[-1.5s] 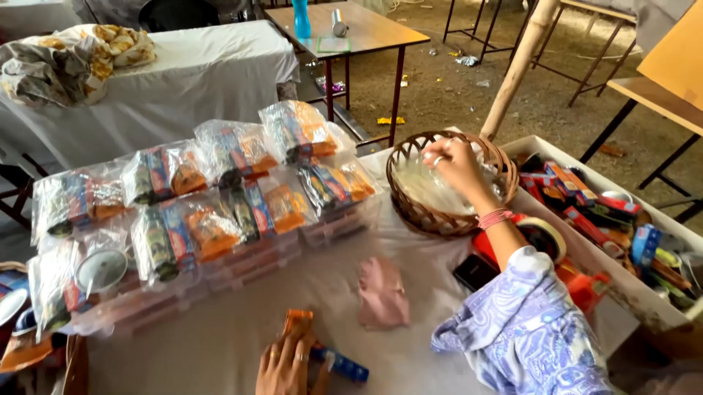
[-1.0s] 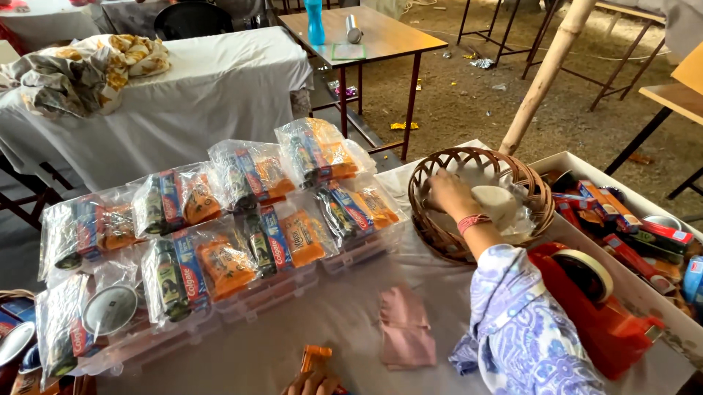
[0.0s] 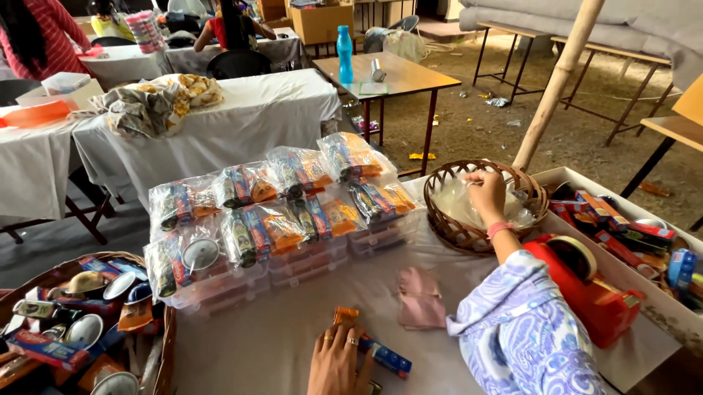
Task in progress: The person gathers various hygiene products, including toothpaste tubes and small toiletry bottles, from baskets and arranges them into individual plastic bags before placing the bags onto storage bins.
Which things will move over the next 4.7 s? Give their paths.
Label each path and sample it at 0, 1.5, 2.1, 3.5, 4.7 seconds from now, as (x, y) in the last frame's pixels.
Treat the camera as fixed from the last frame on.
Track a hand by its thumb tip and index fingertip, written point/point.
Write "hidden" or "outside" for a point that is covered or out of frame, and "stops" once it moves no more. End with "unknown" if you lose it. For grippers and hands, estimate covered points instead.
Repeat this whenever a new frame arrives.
clear plastic bag: (470, 193) (296, 314) (349, 348) (344, 345) (352, 337)
small dark green bottle: (373, 387) (338, 348) (379, 290) (379, 304) (344, 330)
left hand: (369, 354)/(360, 330) (273, 336)/(269, 314) (339, 358)/(334, 330) (327, 339)/(328, 342) (343, 358)/(350, 354)
right hand: (468, 182)/(466, 178) (340, 367)/(338, 333) (396, 284)/(390, 255) (388, 299)/(393, 270) (358, 310)/(366, 296)

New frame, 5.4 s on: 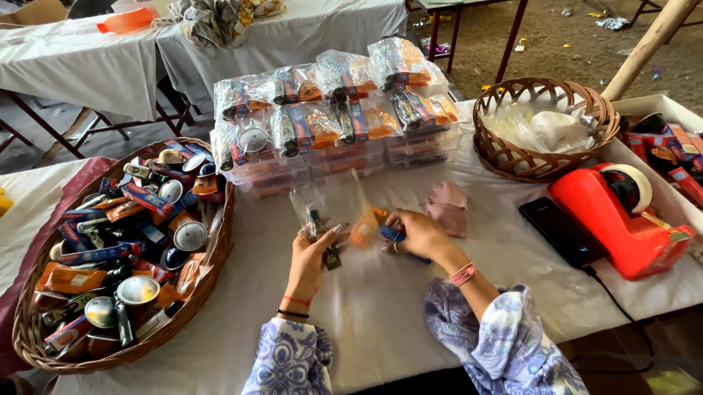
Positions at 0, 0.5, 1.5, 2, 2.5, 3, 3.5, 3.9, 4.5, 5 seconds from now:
clear plastic bag: (327, 211) (366, 233) (367, 239) (372, 237) (379, 244) (350, 230) (350, 224) (356, 239) (365, 236) (355, 237)
small dark green bottle: (323, 241) (356, 264) (355, 267) (356, 267) (361, 269) (338, 260) (332, 255) (346, 266) (345, 262) (338, 254)
blue and red toothpaste box: (395, 235) (424, 195) (410, 184) (411, 209) (388, 232) (352, 253) (345, 248) (362, 263) (360, 259) (352, 248)
orange sachet: (368, 226) (368, 226) (368, 226) (368, 226) (368, 226) (368, 226) (368, 226) (400, 187) (377, 228) (365, 249)
left hand: (333, 229)/(329, 219) (366, 251)/(376, 242) (368, 257)/(377, 247) (369, 256)/(377, 246) (375, 259)/(381, 256) (346, 238)/(358, 235) (336, 229)/(345, 226) (360, 243)/(369, 243) (359, 240)/(365, 240) (332, 225)/(339, 213)
right hand: (392, 244)/(391, 221) (439, 179)/(433, 169) (416, 197)/(425, 175) (426, 192)/(425, 175) (397, 213)/(403, 198) (416, 190)/(391, 191) (388, 232)/(378, 218) (419, 189)/(415, 183) (397, 207)/(392, 207) (387, 215)/(384, 206)

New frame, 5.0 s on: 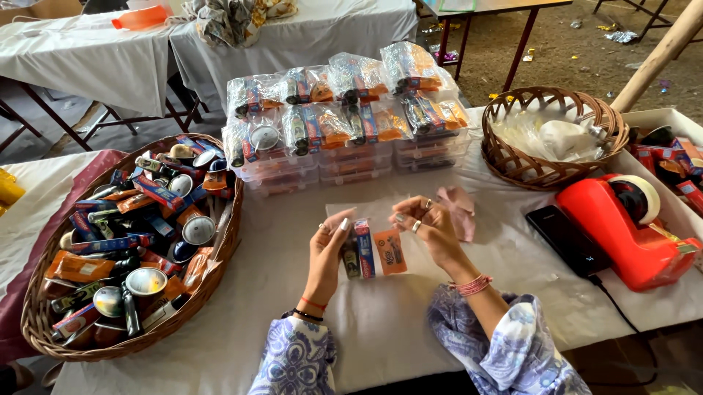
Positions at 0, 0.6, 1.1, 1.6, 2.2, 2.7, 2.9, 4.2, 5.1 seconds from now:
clear plastic bag: (367, 238) (369, 238) (368, 234) (367, 244) (375, 256) (391, 165) (386, 93) (257, 94) (245, 92)
small dark green bottle: (349, 255) (345, 252) (346, 247) (343, 250) (351, 261) (369, 173) (362, 95) (240, 99) (225, 95)
blue and red toothpaste box: (365, 249) (361, 249) (362, 243) (358, 248) (366, 256) (388, 166) (379, 89) (256, 96) (238, 92)
orange sachet: (390, 251) (386, 252) (387, 248) (383, 252) (393, 262) (411, 163) (403, 97) (277, 103) (260, 95)
left hand: (345, 226)/(352, 213) (333, 220)/(335, 211) (336, 220)/(335, 204) (331, 218)/(327, 218) (336, 224)/(331, 217) (330, 223)/(337, 218) (334, 236)/(340, 230) (359, 247)/(350, 251) (324, 222)/(333, 219)
right hand: (400, 218)/(397, 209) (403, 214)/(404, 204) (399, 221)/(391, 202) (391, 225)/(390, 221) (382, 237)/(378, 219) (410, 152)/(404, 133) (413, 78)/(411, 65) (275, 86)/(279, 76) (382, 163)/(379, 139)

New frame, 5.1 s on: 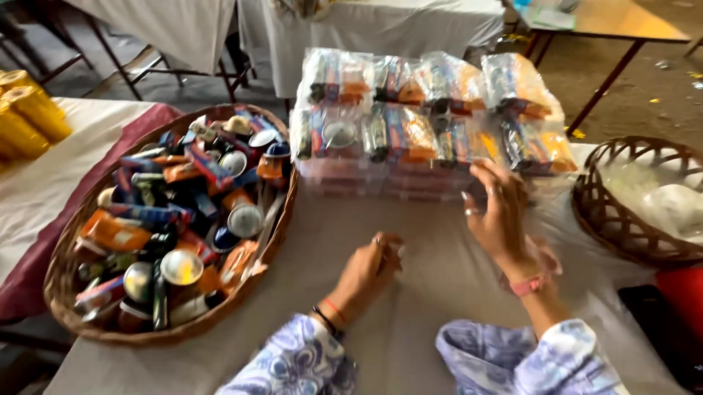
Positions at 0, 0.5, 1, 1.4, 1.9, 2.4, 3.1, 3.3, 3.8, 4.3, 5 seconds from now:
blue and red toothpaste box: (209, 167) (192, 183) hidden hidden hidden hidden (383, 261) (419, 291) (413, 291) (437, 280) (431, 267)
small dark green bottle: (208, 134) hidden hidden hidden hidden hidden (345, 308) (356, 306) stops
orange sachet: hidden hidden hidden hidden hidden (288, 184) (342, 239) (357, 254) stops
pink cloth: (540, 263) (540, 263) (540, 263) (540, 263) (540, 263) (540, 263) (542, 255) (514, 252) (430, 253) (445, 260) (444, 295)
left hand: (392, 247)/(400, 244) (210, 186)/(182, 171) (198, 169)/(197, 148) (205, 174)/(202, 162) (253, 174)/(238, 168) (289, 206)/(280, 199) (401, 264)/(377, 248) (429, 284)/(410, 256) (384, 254)/(414, 261) (417, 275)/(431, 250) (476, 334)/(441, 254)
right hand: (469, 194)/(473, 168) (433, 273)/(433, 257) (434, 274)/(433, 257) (433, 274)/(431, 257) (436, 274)/(430, 258) (436, 268)/(434, 258) (510, 253)/(521, 247) (508, 263)/(506, 244) (434, 278)/(422, 250) (448, 272)/(443, 246) (441, 286)/(420, 266)

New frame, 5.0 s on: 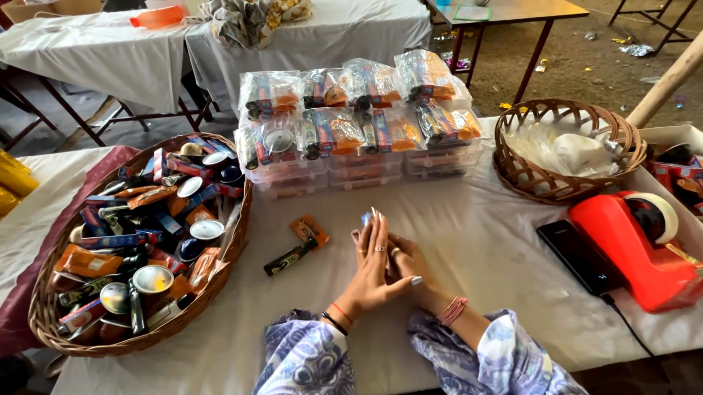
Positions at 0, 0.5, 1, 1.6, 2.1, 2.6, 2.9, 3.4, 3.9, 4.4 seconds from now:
blue and red toothpaste box: (368, 228) (377, 234) (379, 244) (350, 230) (350, 233) (365, 235) (384, 257) (372, 253) (371, 215) (379, 243)
pink cloth: (390, 255) (393, 253) (386, 239) (371, 239) (373, 247) (392, 261) (380, 222) (373, 230) (383, 239) (393, 211)
left hand: (414, 279)/(381, 219) (399, 279)/(370, 211) (393, 269)/(366, 212) (371, 244)/(339, 218) (376, 259)/(330, 207) (389, 260)/(350, 207) (403, 286)/(371, 221) (404, 277)/(366, 227) (366, 236)/(363, 212) (370, 250)/(382, 235)
right hand: (387, 248)/(369, 234) (391, 230)/(379, 231) (386, 237)/(388, 243) (389, 257)/(368, 239) (383, 259)/(366, 247) (384, 240)/(377, 234) (387, 240)/(379, 218) (389, 254)/(370, 230) (387, 245)/(378, 219) (395, 235)/(392, 205)

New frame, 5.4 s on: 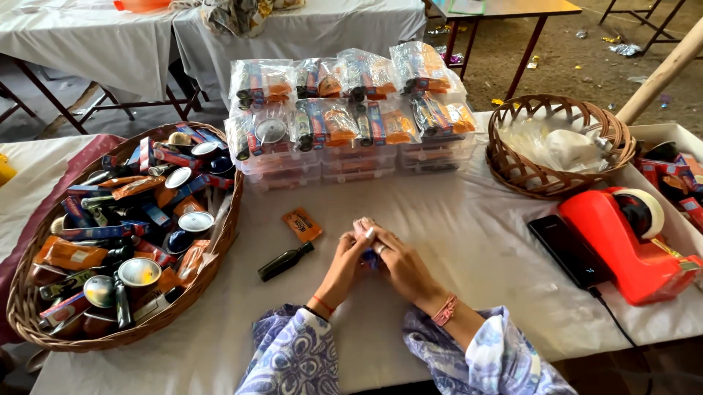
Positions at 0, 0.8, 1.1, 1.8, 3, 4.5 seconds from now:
blue and red toothpaste box: (370, 256) (357, 242) (371, 226) (375, 241) (375, 240) (361, 227)
pink cloth: (365, 230) (377, 216) (353, 239) (392, 216) (391, 227) (350, 240)
left hand: (366, 232)/(372, 235) (342, 227)/(363, 228) (324, 224)/(353, 230) (364, 241)/(376, 231) (367, 235)/(374, 252) (316, 230)/(351, 231)
right hand: (376, 264)/(359, 225) (387, 244)/(374, 219) (373, 260)/(354, 237) (402, 226)/(396, 202) (400, 225)/(396, 212) (366, 273)/(345, 256)

